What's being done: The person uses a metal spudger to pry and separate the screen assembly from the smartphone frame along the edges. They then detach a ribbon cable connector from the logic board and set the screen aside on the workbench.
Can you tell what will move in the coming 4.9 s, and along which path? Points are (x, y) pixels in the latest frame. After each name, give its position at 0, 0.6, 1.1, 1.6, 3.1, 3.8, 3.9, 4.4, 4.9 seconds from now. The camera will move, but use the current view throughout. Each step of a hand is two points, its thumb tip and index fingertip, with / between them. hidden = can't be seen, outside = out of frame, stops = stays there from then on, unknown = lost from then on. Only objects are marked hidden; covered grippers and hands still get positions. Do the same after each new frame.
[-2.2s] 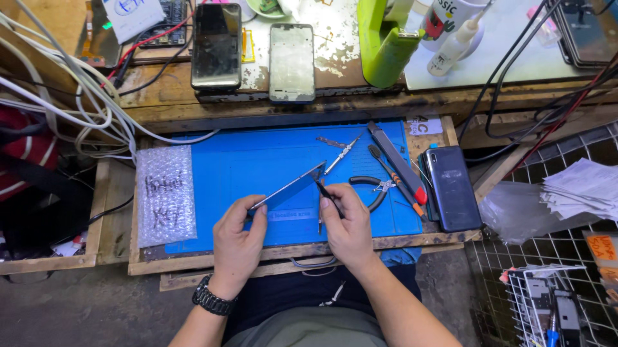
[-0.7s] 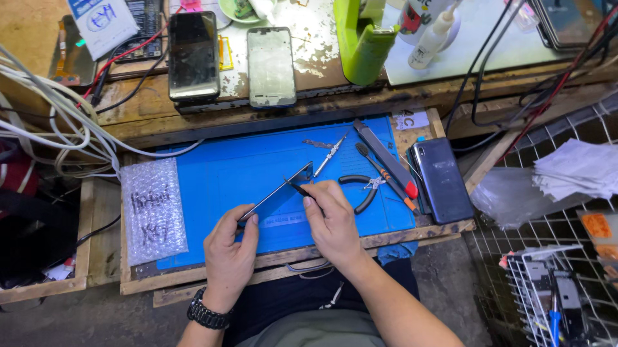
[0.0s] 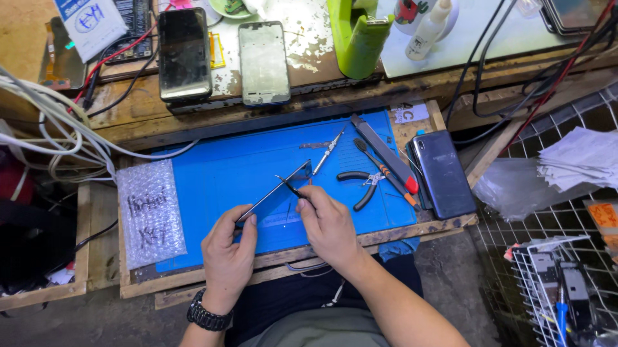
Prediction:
metal spudger with black grip: (294, 190) (306, 193) (305, 192) (305, 188) (307, 192) (308, 191) (309, 190) (312, 191) (314, 190)
right hand: (300, 201)/(300, 192) (305, 199)/(305, 192) (308, 197)/(308, 190) (309, 197)/(306, 183) (309, 197)/(309, 188) (309, 197)/(311, 191) (308, 198)/(309, 195) (311, 195)/(311, 184) (310, 194)/(310, 193)

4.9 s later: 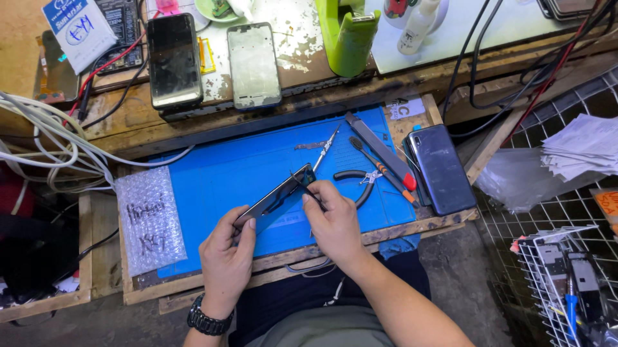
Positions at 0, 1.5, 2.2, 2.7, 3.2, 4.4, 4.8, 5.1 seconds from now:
right hand: (304, 195)/(305, 194) (305, 197)/(306, 190) (307, 198)/(307, 194) (309, 193)/(307, 181) (309, 195)/(307, 184) (309, 195)/(311, 190) stops

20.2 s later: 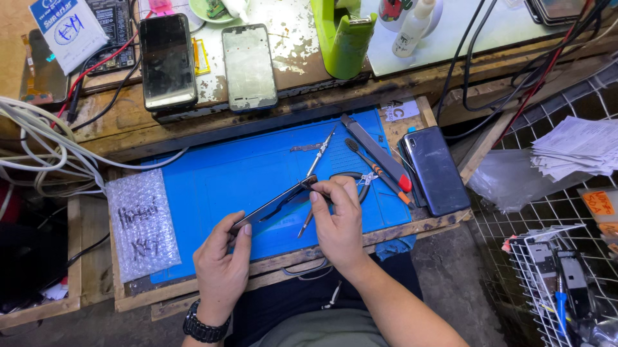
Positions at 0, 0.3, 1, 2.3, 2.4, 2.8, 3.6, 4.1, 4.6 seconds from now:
right hand: (313, 195)/(315, 188) (312, 194)/(316, 187) (313, 194)/(318, 189) (319, 192)/(322, 184) stops

